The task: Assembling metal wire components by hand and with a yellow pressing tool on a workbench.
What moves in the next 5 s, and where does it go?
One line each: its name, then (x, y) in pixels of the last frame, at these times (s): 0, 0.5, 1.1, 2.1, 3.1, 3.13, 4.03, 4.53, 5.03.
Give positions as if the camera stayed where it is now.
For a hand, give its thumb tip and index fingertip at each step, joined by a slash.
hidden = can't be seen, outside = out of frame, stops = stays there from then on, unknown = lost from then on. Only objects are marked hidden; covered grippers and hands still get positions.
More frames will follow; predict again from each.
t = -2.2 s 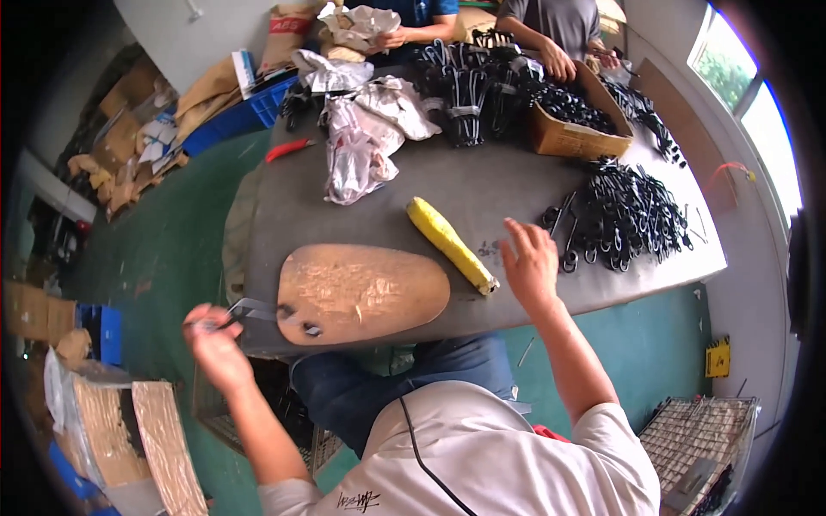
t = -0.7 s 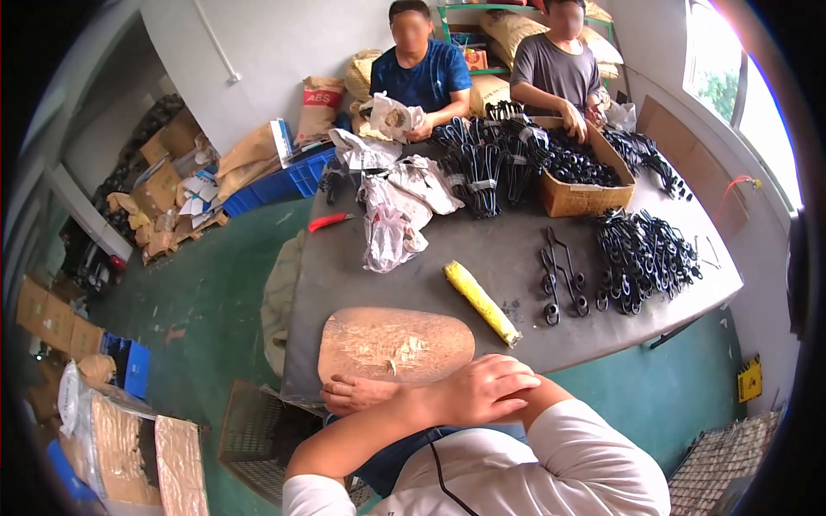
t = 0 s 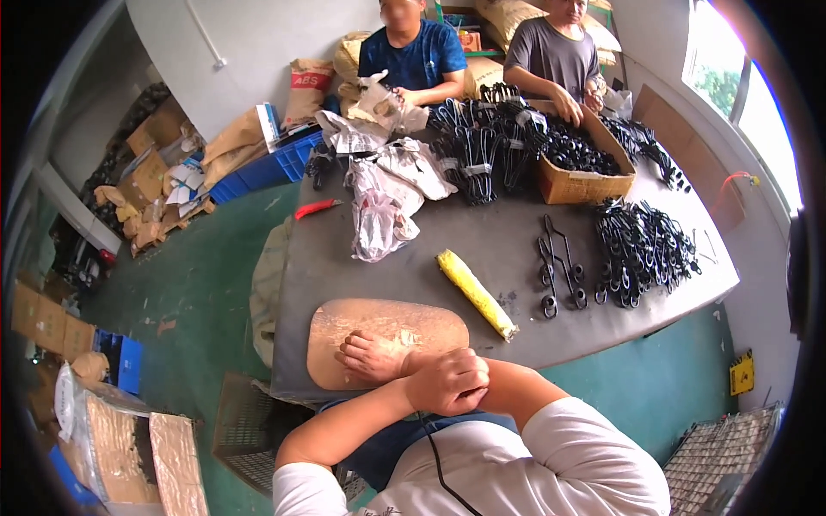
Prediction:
left hand: (483, 386)/(487, 383) (486, 395)/(488, 388) (494, 390)/(499, 383) (485, 400)/(492, 394) (484, 400)/(489, 396) (486, 398)/(491, 394) (478, 405)/(485, 400) (478, 407)/(488, 399) (457, 399)/(459, 394)
right hand: (351, 376)/(339, 356) (352, 374)/(346, 359) (355, 370)/(352, 357) (356, 365)/(356, 355) (355, 361)/(357, 353) (356, 361)/(357, 352) (354, 359)/(357, 352) (354, 358)/(356, 350) (366, 353)/(356, 338)

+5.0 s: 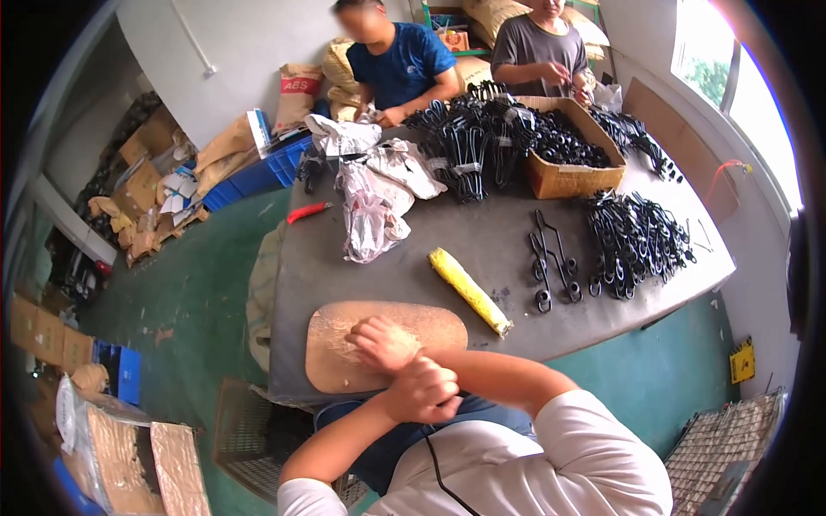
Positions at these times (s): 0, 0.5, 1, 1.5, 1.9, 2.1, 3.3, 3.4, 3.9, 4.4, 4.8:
yellow pressing tool: (470, 292) (470, 292) (470, 292) (470, 292) (464, 282) (476, 303) (478, 280) (479, 278) (446, 306) (443, 311) (477, 276)
black wire component: (551, 239) (548, 236) (548, 212) (394, 331) (403, 321) (403, 322) (406, 324) (407, 321) (406, 321) (404, 328) (276, 387)
left hand: (453, 396)/(454, 390) (378, 354)/(372, 336) (390, 355)/(387, 341) (396, 307)/(413, 295) (399, 295)/(416, 292) (404, 299)/(414, 292) (414, 328)/(403, 325) (417, 325)/(405, 323) (417, 321)/(408, 317) (420, 329)/(409, 326) (223, 383)/(239, 372)
right hand: (360, 354)/(349, 339) (549, 248)/(564, 231) (548, 232)/(562, 204) (416, 362)/(412, 315) (470, 309)/(480, 274) (475, 317)/(482, 295) (486, 333)/(494, 281) (488, 336)/(499, 283) (464, 343)/(456, 298) (460, 343)/(454, 296) (516, 271)/(521, 243)

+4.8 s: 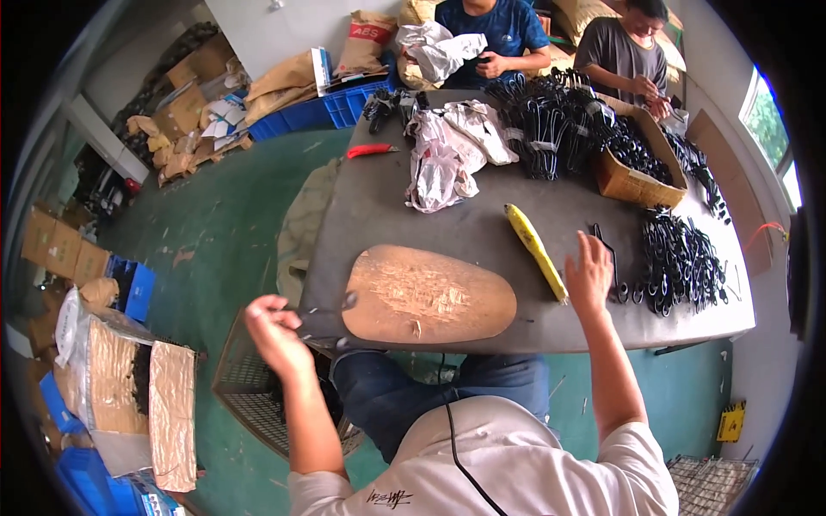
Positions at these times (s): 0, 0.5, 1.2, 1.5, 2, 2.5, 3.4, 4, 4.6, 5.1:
yellow pressing tool: (537, 253) (537, 253) (550, 245) (542, 286) (505, 259) (512, 271) (506, 269) (532, 253) (545, 258) (547, 271)
black wire component: (314, 322) (277, 329) hidden hidden hidden hidden hidden hidden hidden hidden
black wire component: (607, 259) (598, 241) (450, 291) (451, 288) (452, 287) (454, 284) (460, 289) (446, 294) (262, 358) hidden
left hand: (252, 309)/(271, 301) (285, 328)/(266, 320) (451, 259)/(462, 262) (440, 263)/(441, 260) (440, 265)/(427, 270) (435, 276)/(432, 269) (460, 287)/(447, 282) (445, 287)/(435, 285) (208, 347)/(224, 336) (304, 313)/(288, 299)
right hand: (569, 259)/(582, 232) (593, 259)/(611, 234) (549, 264)/(570, 240) (547, 291)/(532, 293) (505, 314)/(519, 260) (511, 323)/(518, 275) (503, 316)/(519, 268) (533, 284)/(534, 250) (550, 289)/(558, 263) (560, 298)/(569, 271)

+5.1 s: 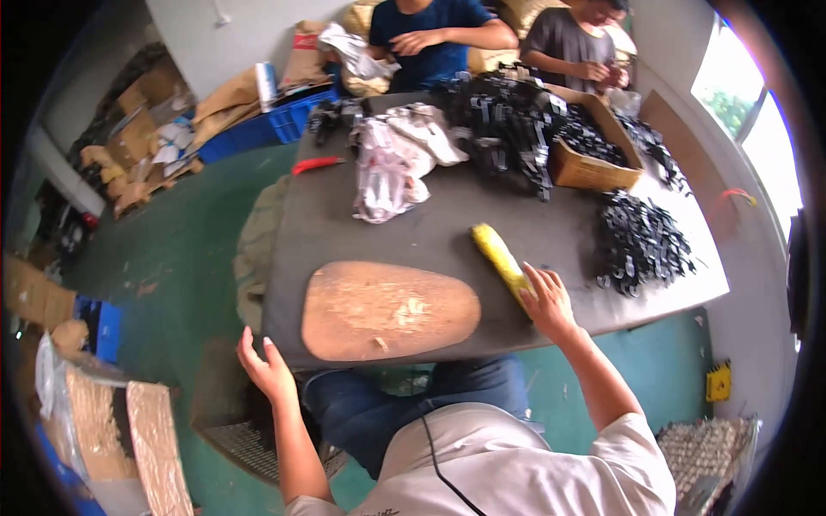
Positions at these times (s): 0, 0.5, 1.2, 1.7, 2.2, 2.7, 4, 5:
yellow pressing tool: (505, 267) (504, 272) (504, 272) (504, 272) (504, 272) (504, 272) (504, 272) (496, 315)
pile of black wire components: (641, 243) (641, 243) (628, 249) (629, 249) (610, 259) (598, 260) stops
black wire component: hidden hidden hidden hidden hidden hidden (486, 242) (426, 287)
left hand: (264, 341)/(246, 329) (319, 316)/(307, 300) (319, 318)/(312, 308) (323, 317)/(315, 305) (330, 311)/(323, 298) (326, 311)/(318, 296) (403, 312)/(377, 272) (427, 265)/(419, 267)
right hand: (522, 292)/(527, 264) (642, 215)/(654, 209) (645, 206)/(655, 211) (634, 207)/(646, 210) (613, 212)/(628, 207) (598, 212)/(611, 203) (507, 265)/(487, 243) (495, 329)/(505, 293)

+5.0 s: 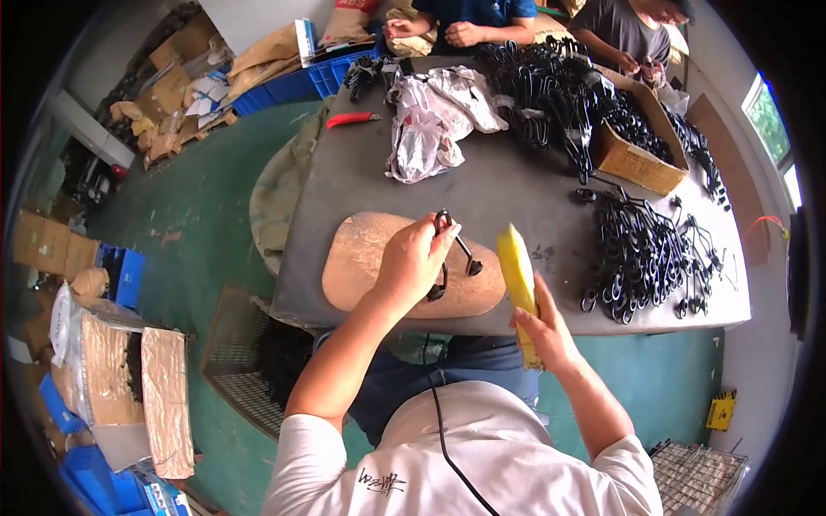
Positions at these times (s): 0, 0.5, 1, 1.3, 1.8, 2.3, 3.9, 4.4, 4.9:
yellow pressing tool: (521, 294) (496, 274) (555, 242) (512, 267) (512, 261) (512, 261) (533, 248) (534, 284) (555, 236)
black wire component: (453, 254) (454, 255) (473, 260) (469, 265) (262, 306) hidden hidden hidden hidden
black wire component: hidden hidden hidden hidden hidden (601, 183) (465, 279) (462, 247) (458, 250)
left hand: (456, 232)/(448, 232) (456, 239)/(448, 236) (484, 263)/(465, 259) (475, 267)/(460, 262) (211, 315)/(229, 302) (247, 353)/(248, 352) (472, 215)/(487, 224) (470, 209)/(480, 214) (467, 226)/(450, 226)
right hand: (518, 309)/(534, 273) (497, 296)/(503, 256) (536, 295)/(570, 244) (513, 292)/(520, 248) (614, 223)/(618, 208) (609, 193)/(611, 172) (529, 276)/(544, 245) (544, 290)/(527, 285) (527, 298)/(555, 247)

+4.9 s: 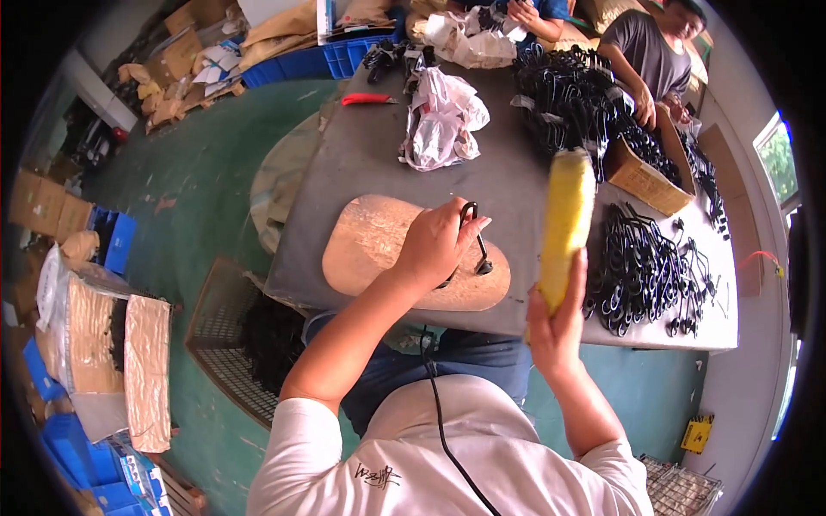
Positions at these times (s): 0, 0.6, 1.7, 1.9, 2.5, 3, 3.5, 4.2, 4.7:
yellow pressing tool: (563, 243) (568, 244) (531, 242) stops
black wire component: (469, 244) (477, 254) (478, 256) (470, 262) (467, 262) (321, 260) hidden hidden hidden
black wire component: hidden hidden hidden hidden hidden hidden hidden (674, 235) (721, 239)
left hand: (481, 221)/(463, 219) (485, 250)/(475, 247) (479, 256)/(474, 249) (473, 262)/(469, 256) (466, 264)/(464, 257) (263, 241)/(286, 226) (191, 339)/(200, 331) (220, 327)/(215, 326) (254, 229)/(246, 215)
right hand: (531, 300)/(564, 253) (552, 299)/(583, 248) (491, 270)/(497, 238) (486, 274)/(497, 245) (487, 278)/(492, 255) (490, 267)/(497, 247) (504, 274)/(509, 251) (656, 257)/(667, 240) (710, 241)/(729, 241)

